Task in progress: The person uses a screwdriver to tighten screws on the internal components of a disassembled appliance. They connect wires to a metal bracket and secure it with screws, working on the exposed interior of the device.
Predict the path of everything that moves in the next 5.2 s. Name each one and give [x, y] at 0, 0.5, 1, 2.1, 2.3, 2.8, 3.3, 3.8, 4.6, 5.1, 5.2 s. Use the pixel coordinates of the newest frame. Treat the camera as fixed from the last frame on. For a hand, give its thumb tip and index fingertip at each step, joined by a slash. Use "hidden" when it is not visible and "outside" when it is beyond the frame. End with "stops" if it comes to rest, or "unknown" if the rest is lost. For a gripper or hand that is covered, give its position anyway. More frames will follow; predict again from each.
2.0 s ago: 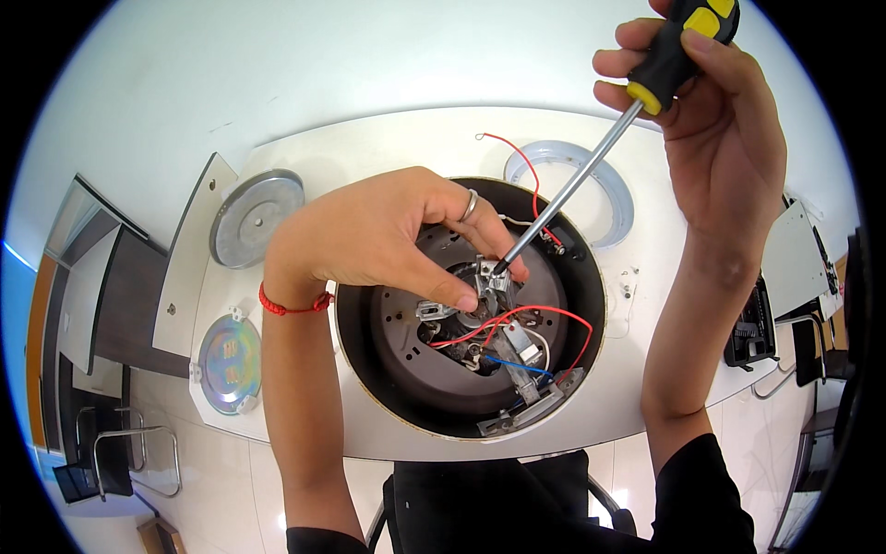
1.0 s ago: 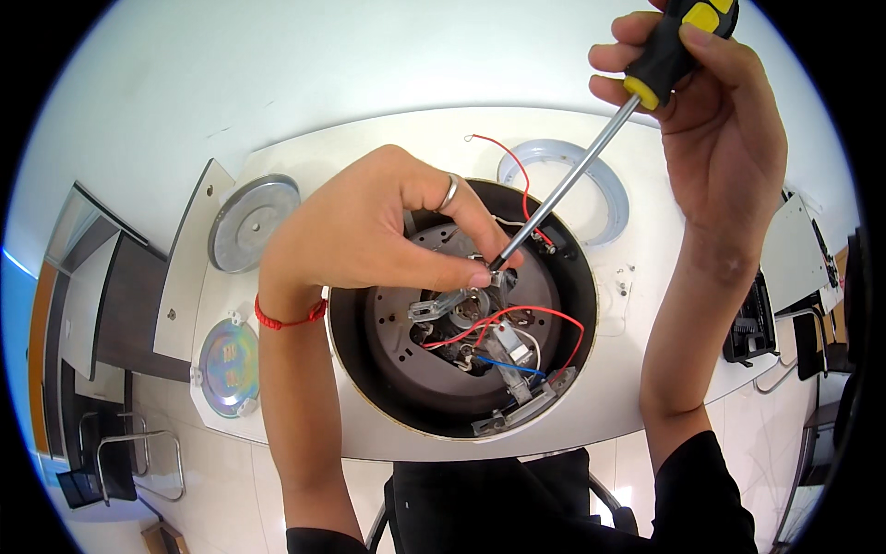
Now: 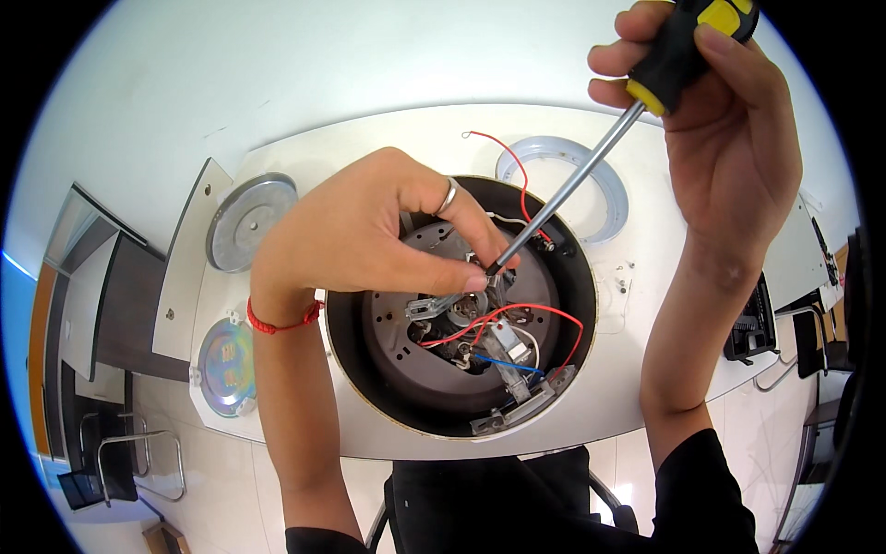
left hand: [468, 282]/[469, 267] [473, 282]/[474, 260] [474, 289]/[484, 264] [462, 286]/[460, 265] [464, 286]/[463, 262] [468, 285]/[471, 264] [456, 288]/[473, 269] [455, 284]/[466, 269] [453, 303]/[482, 263] stops
right hand: [729, 42]/outside [756, 57]/outside [773, 59]/outside unknown

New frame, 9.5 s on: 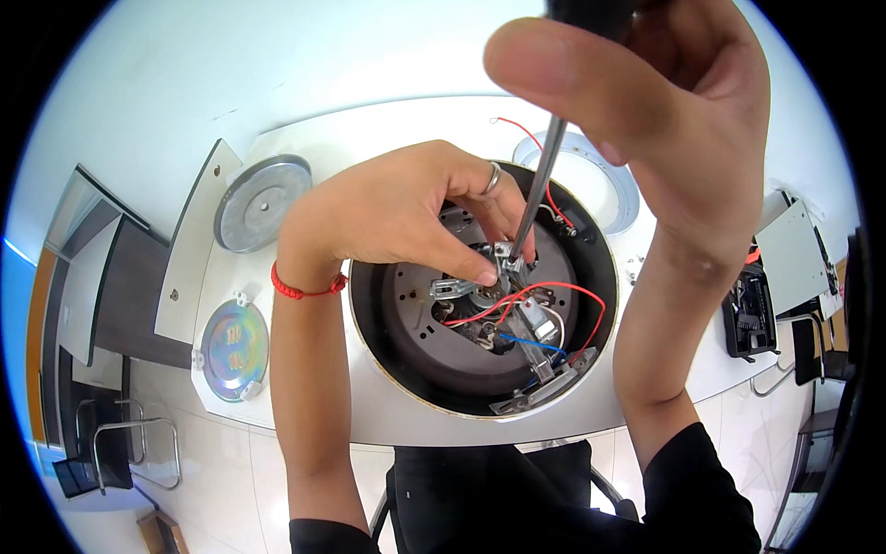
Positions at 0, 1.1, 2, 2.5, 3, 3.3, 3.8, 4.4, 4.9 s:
black and yellow screwdriver: hidden hidden hidden hidden hidden hidden [495, 67] [494, 67] [570, 90]
left hand: [487, 284]/[514, 249] [481, 281]/[510, 247] [487, 281]/[513, 246] [485, 282]/[517, 248] [487, 279]/[511, 243] [486, 279]/[511, 242] [490, 285]/[502, 247] [492, 281]/[490, 253] [494, 280]/[488, 248]

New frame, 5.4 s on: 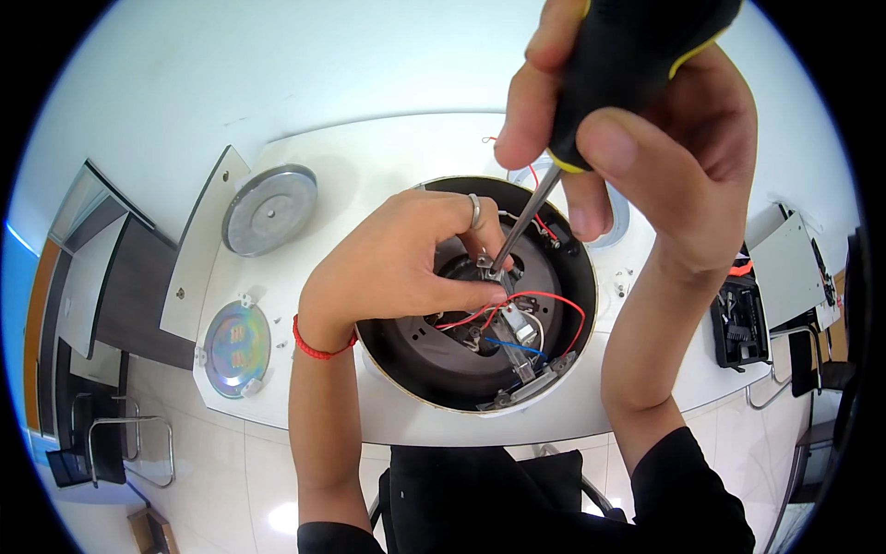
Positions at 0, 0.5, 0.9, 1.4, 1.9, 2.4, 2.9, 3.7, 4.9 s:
black and yellow screwdriver: [567, 135] [591, 152] [609, 162] [648, 182] [535, 116] [526, 94] [537, 132] [555, 128] [525, 131]
left hand: [497, 292]/[480, 259] [498, 293]/[487, 260] [488, 294]/[493, 263] [485, 292]/[480, 261] [490, 286]/[504, 259] [490, 284]/[474, 257] [493, 282]/[499, 253] stops

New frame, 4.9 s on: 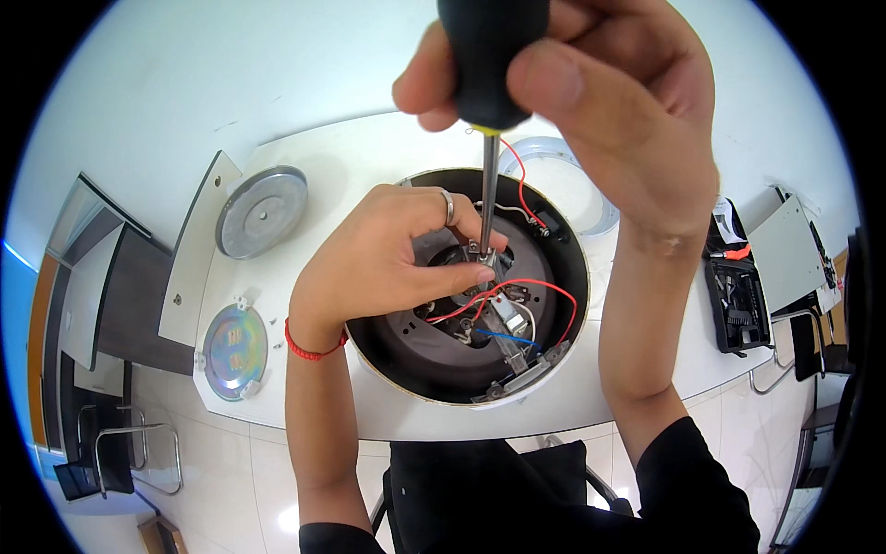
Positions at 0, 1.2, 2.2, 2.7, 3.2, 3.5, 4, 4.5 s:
slotted metal bracket: [479, 260] [479, 260] [479, 259] [477, 261] [469, 269] [461, 273] stops
left hand: [476, 275]/[488, 245] [481, 276]/[489, 244] [479, 275]/[489, 239] [460, 266]/[490, 241] [470, 252]/[491, 241] [477, 261]/[492, 244] stops

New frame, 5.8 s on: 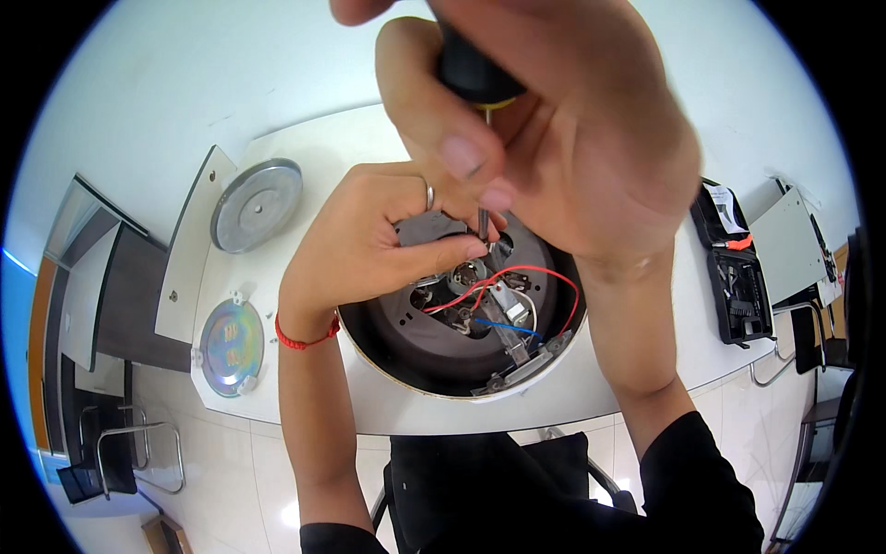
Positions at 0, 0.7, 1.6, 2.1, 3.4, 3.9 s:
left hand: [477, 251]/[470, 236] [473, 247]/[470, 231] [470, 249]/[474, 231] [478, 250]/[466, 230] [460, 227]/[461, 213] [466, 223]/[478, 206]

